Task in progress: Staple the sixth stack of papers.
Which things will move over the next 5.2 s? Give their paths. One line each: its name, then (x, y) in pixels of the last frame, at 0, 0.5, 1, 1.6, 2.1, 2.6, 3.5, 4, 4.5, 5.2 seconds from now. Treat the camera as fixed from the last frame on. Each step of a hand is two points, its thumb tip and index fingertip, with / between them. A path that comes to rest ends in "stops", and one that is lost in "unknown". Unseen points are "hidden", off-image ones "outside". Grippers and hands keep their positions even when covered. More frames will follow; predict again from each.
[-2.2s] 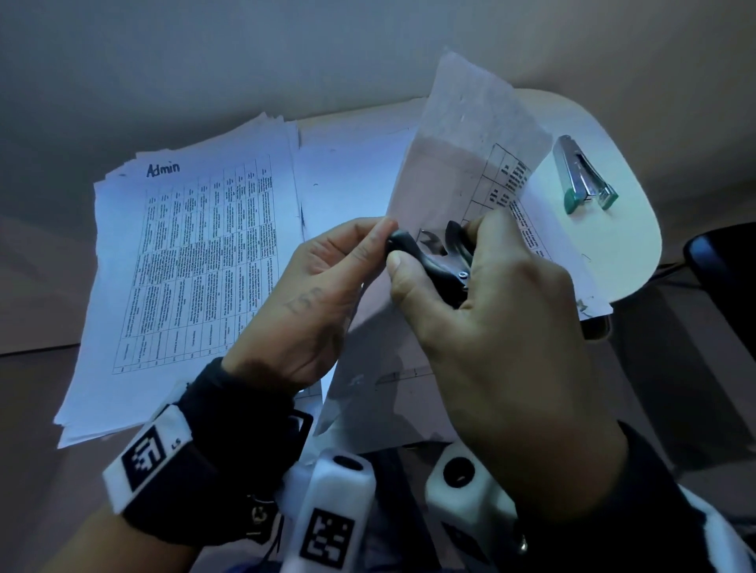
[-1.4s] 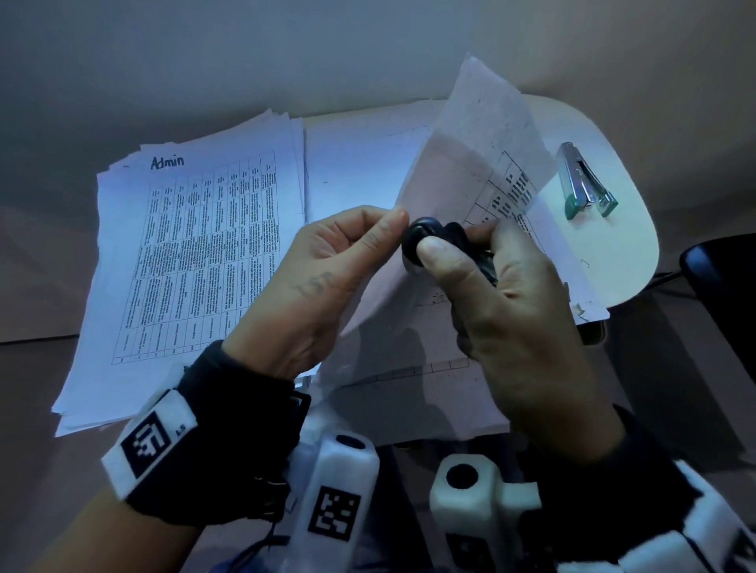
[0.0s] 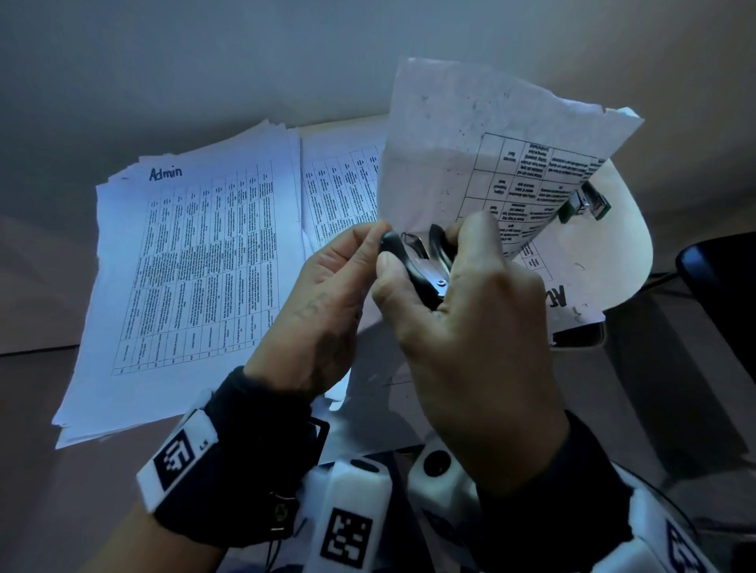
black staple remover: (425, 262) (423, 260) (421, 253) (431, 256) (440, 284) (401, 300) (397, 299) (401, 296) (406, 290) (413, 296)
set of printed sheets marked ADMIN: (473, 199) (473, 200) (473, 194) (479, 198) (454, 211) (462, 220) (443, 214) (446, 214) (450, 204) (463, 218)

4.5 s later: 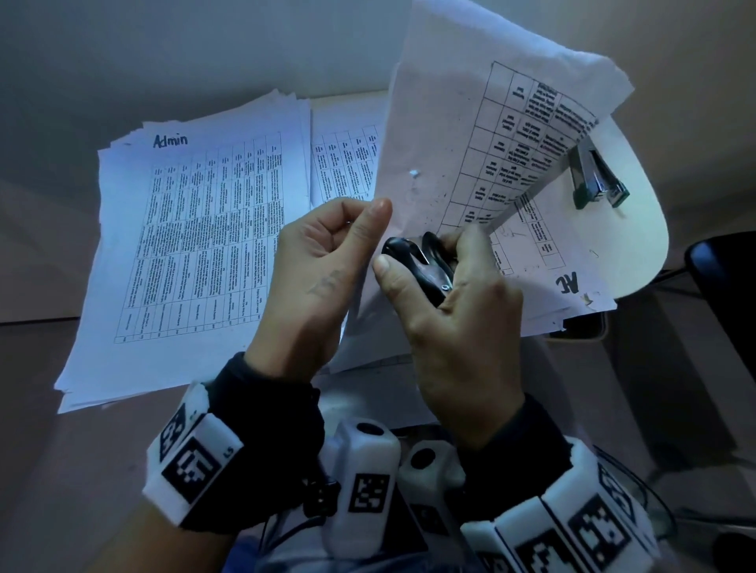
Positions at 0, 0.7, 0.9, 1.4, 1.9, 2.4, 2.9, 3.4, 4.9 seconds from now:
black staple remover: (422, 266) (426, 273) (428, 276) (461, 278) (519, 226) outside outside hidden (552, 196)
set of printed sheets marked ADMIN: (472, 177) (483, 194) (482, 196) (462, 193) (447, 129) outside hidden outside (192, 256)
left hand: (391, 206)/(389, 235) (405, 211)/(398, 245) (404, 214)/(398, 252) (372, 195)/(366, 230) (344, 114)/(334, 148) outside outside outside (361, 156)/(339, 133)
right hand: (376, 250)/(414, 260) (389, 261)/(418, 265) (394, 265)/(419, 272) (426, 268)/(447, 286) (475, 246)/(515, 200) outside outside unknown

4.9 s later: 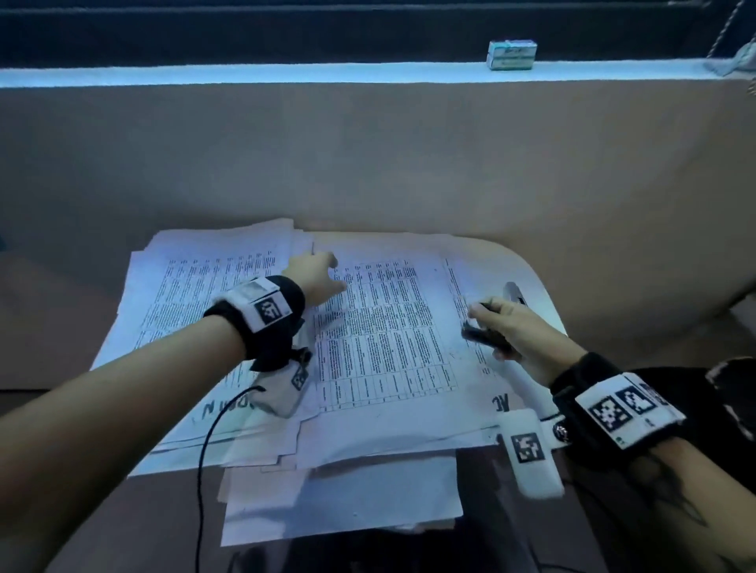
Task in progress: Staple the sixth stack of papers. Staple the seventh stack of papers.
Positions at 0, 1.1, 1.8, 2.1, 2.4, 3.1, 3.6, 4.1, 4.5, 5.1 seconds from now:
black staple remover: (486, 333) (467, 331) (489, 265) (461, 169) (459, 106) (570, 185) (502, 253) (495, 272) (456, 350) (398, 365)
uneven set of printed table sheets: (384, 337) (379, 335) (389, 282) (389, 277) (384, 237) (350, 256) (366, 364) (390, 362) (383, 367) (398, 353)
left hand: (347, 282)/(332, 262) (359, 244)/(348, 225) (381, 180)/(379, 164) (385, 173)/(350, 160) (376, 100)/(348, 96) (322, 152)/(291, 116) (286, 314)/(300, 247) (382, 302)/(380, 298) (374, 309)/(372, 309) (384, 331)/(378, 328)
right hand: (466, 303)/(472, 314) (446, 301)/(460, 318) (450, 286)/(480, 273) (432, 197)/(455, 171) (439, 132)/(453, 112) (512, 229)/(527, 189) (472, 301)/(474, 283) (448, 301)/(480, 269) (401, 362)/(437, 305) (354, 358)/(390, 354)

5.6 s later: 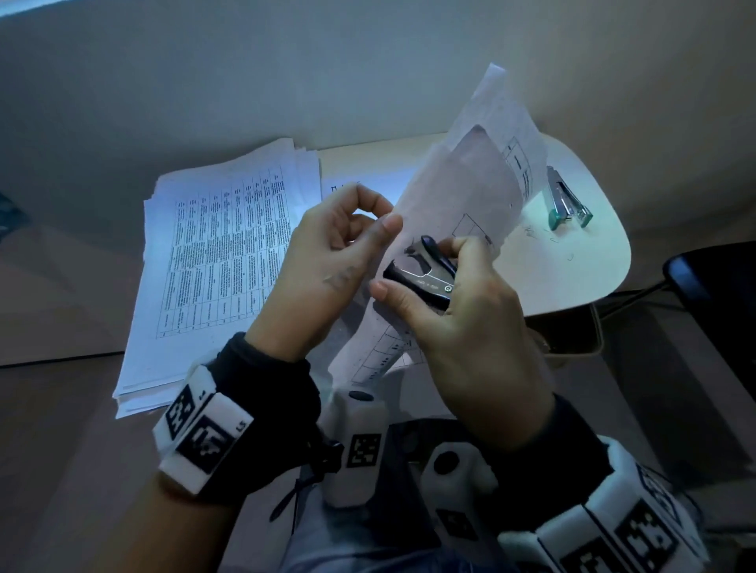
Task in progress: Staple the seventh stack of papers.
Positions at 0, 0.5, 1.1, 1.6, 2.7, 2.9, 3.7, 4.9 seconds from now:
black staple remover: (423, 275) (427, 270) (424, 268) (426, 268) (438, 270) (439, 267) (448, 256) (441, 245)
uneven set of printed table sheets: (443, 219) (451, 210) (446, 205) (445, 207) (442, 206) (444, 206) (438, 212) (434, 201)
left hand: (402, 215)/(393, 226) (393, 228)/(389, 233) (398, 225)/(393, 232) (399, 224)/(392, 234) (397, 225)/(395, 228) (395, 224)/(393, 225) (404, 236)/(396, 238) (416, 255)/(404, 231)
right hand: (366, 275)/(418, 247) (375, 268)/(429, 267) (371, 265)/(419, 256) (370, 264)/(423, 257) (392, 262)/(432, 258) (391, 262)/(429, 257) (410, 255)/(430, 268) (432, 233)/(449, 252)

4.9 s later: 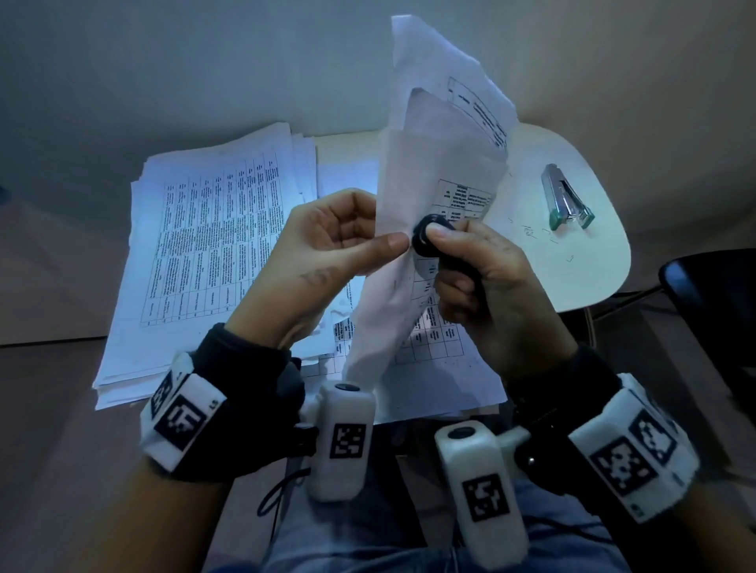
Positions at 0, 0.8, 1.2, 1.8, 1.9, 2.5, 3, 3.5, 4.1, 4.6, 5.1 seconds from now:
black staple remover: (439, 242) (452, 239) (486, 194) (406, 250) (396, 257) (395, 254) (395, 253) (397, 261) (394, 254) stops
uneven set of printed table sheets: (435, 195) (425, 209) (400, 195) (404, 199) (413, 188) (425, 198) (442, 189) (432, 193) (433, 183) (426, 179) (424, 174)
left hand: (414, 251)/(401, 226) (392, 238)/(388, 220) (361, 176)/(330, 147) (364, 230)/(371, 154) (371, 235)/(357, 166) (368, 223)/(373, 216) (380, 210)/(385, 220) (372, 217)/(376, 220) stops
right hand: (431, 230)/(448, 250) (453, 222)/(448, 241) (447, 205)/(472, 202) (362, 257)/(404, 242) (355, 262)/(396, 247) (348, 253)/(382, 247) (357, 252)/(381, 239) (356, 260)/(397, 248) (347, 248)/(394, 238) (343, 249)/(386, 239) (342, 244)/(391, 235)

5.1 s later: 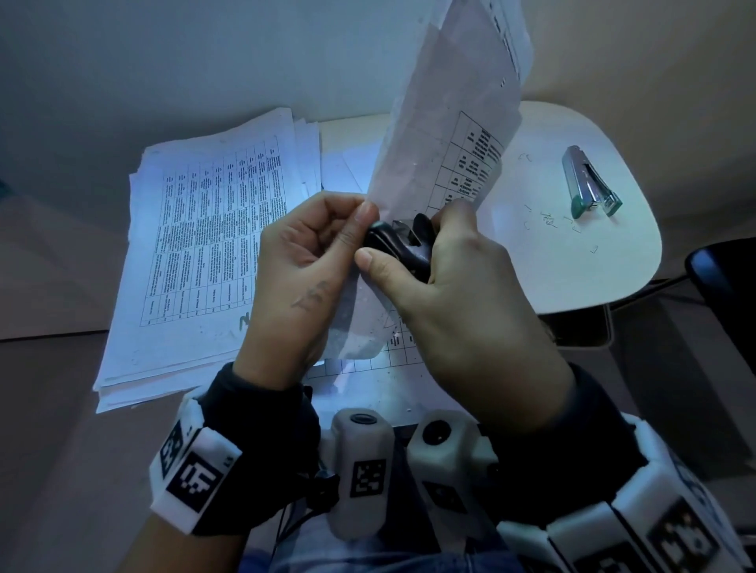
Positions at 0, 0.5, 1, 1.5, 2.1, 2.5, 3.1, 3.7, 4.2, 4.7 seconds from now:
black staple remover: (402, 245) (399, 246) (407, 245) (418, 243) (415, 244) (458, 223) (508, 234) (588, 121) (581, 49) (623, 4)
uneven set of printed table sheets: (437, 160) (430, 160) (435, 168) (447, 168) (444, 164) (432, 173) (423, 180) (405, 128) (410, 131) (440, 76)
left hand: (376, 210)/(381, 216) (376, 206)/(377, 214) (374, 205)/(379, 217) (383, 205)/(393, 204) (390, 210)/(394, 214) (372, 192)/(380, 200) (378, 200)/(354, 142) (372, 59)/(335, 60) (384, 89)/(343, 97) (354, 92)/(313, 64)
right hand: (346, 239)/(401, 228) (347, 250)/(399, 226) (357, 248)/(407, 232) (368, 236)/(409, 234) (376, 236)/(402, 238) (427, 218)/(453, 231) (468, 248)/(503, 211) (540, 86)/(567, 119) (510, 74)/(535, 66) (546, 12)/outside

